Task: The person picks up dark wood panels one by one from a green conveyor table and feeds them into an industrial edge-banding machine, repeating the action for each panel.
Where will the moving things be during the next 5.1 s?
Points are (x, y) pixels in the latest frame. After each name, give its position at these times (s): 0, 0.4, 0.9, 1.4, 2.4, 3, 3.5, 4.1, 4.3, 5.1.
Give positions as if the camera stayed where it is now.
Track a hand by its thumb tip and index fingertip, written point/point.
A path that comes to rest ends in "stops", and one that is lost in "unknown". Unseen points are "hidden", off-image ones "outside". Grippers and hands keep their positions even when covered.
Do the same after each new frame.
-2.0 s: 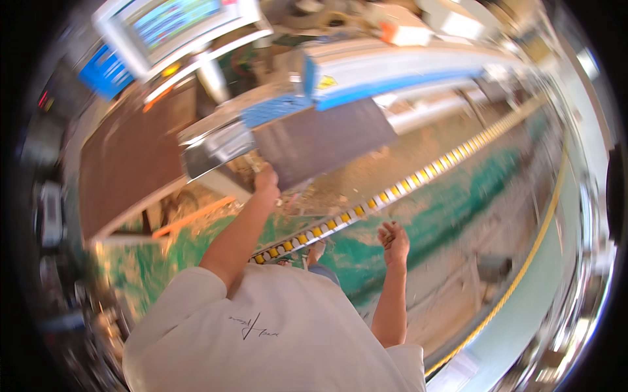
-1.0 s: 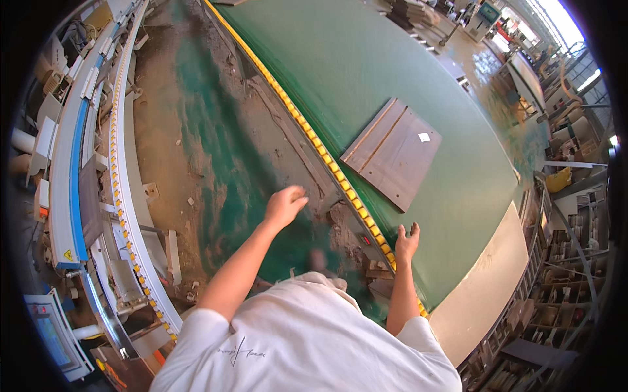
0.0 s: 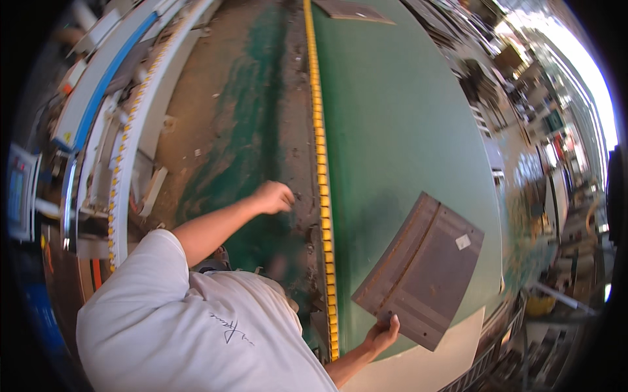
short dark wood panel with two grooves: (422, 269) (194, 164) (73, 229) (64, 212) (64, 152) (96, 116) stops
wide dark wood panel with white label: (353, 12) (353, 12) (353, 12) (353, 12) (353, 12) (353, 12) (353, 12) (408, 222) (429, 250) (171, 180)
left hand: (290, 214)/(290, 202) (146, 164)/(155, 170) (87, 275)/(100, 280) (90, 267)/(102, 270) (91, 217)/(99, 221) (98, 184)/(104, 183) (258, 177)/(259, 170) (361, 216)/(351, 207) (386, 260)/(382, 269) (106, 185)/(118, 188)
right hand: (397, 319)/(400, 312) (274, 207)/(277, 184) (113, 185)/(118, 185) (108, 159)/(111, 164) (127, 111)/(132, 113) (300, 227)/(301, 227) (361, 253)/(367, 251) (389, 298)/(394, 296) (406, 300)/(407, 290) (290, 192)/(303, 179)

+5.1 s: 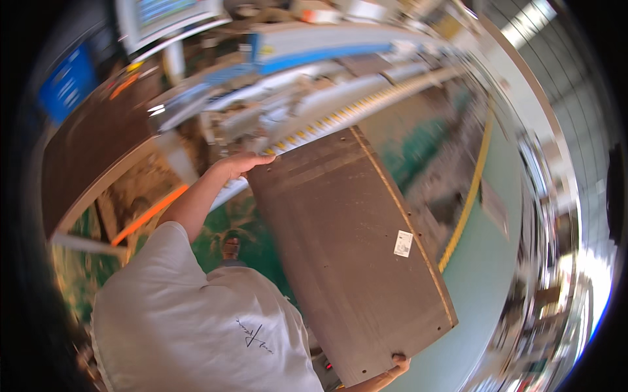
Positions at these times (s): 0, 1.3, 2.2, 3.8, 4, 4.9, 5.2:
wide dark wood panel with white label: (348, 255) (210, 132) (258, 116) hidden hidden (369, 65) (369, 65)
long dark wood panel with two grooves: (494, 208) (494, 208) (494, 208) (404, 389) outside outside (348, 315)
left hand: (279, 161)/(275, 168) (136, 197)/(146, 201) (200, 148)/(207, 159) (376, 368)/(387, 355) outside/(339, 391) (384, 327)/(375, 335) (296, 228)/(292, 235)
right hand: (406, 347)/(409, 339) (294, 115)/(288, 124) (337, 169)/(333, 170) outside outside outside outside

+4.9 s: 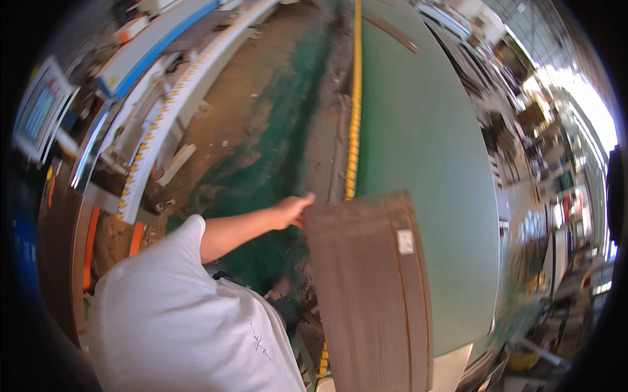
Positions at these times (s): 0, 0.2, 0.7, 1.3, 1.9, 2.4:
long dark wood panel with two grooves: (371, 294) (246, 206) (90, 207) (86, 179) (98, 140) (108, 122)
left hand: (316, 201)/(321, 218) (170, 166)/(184, 179) (81, 280)/(91, 288) (89, 269)/(96, 271) (91, 240)/(98, 242) (96, 204)/(103, 207)
right hand: (386, 389)/(386, 388) (397, 304)/(404, 302) (152, 136)/(156, 139) (134, 135)/(146, 120) (147, 111)/(160, 98) (163, 95)/(166, 95)

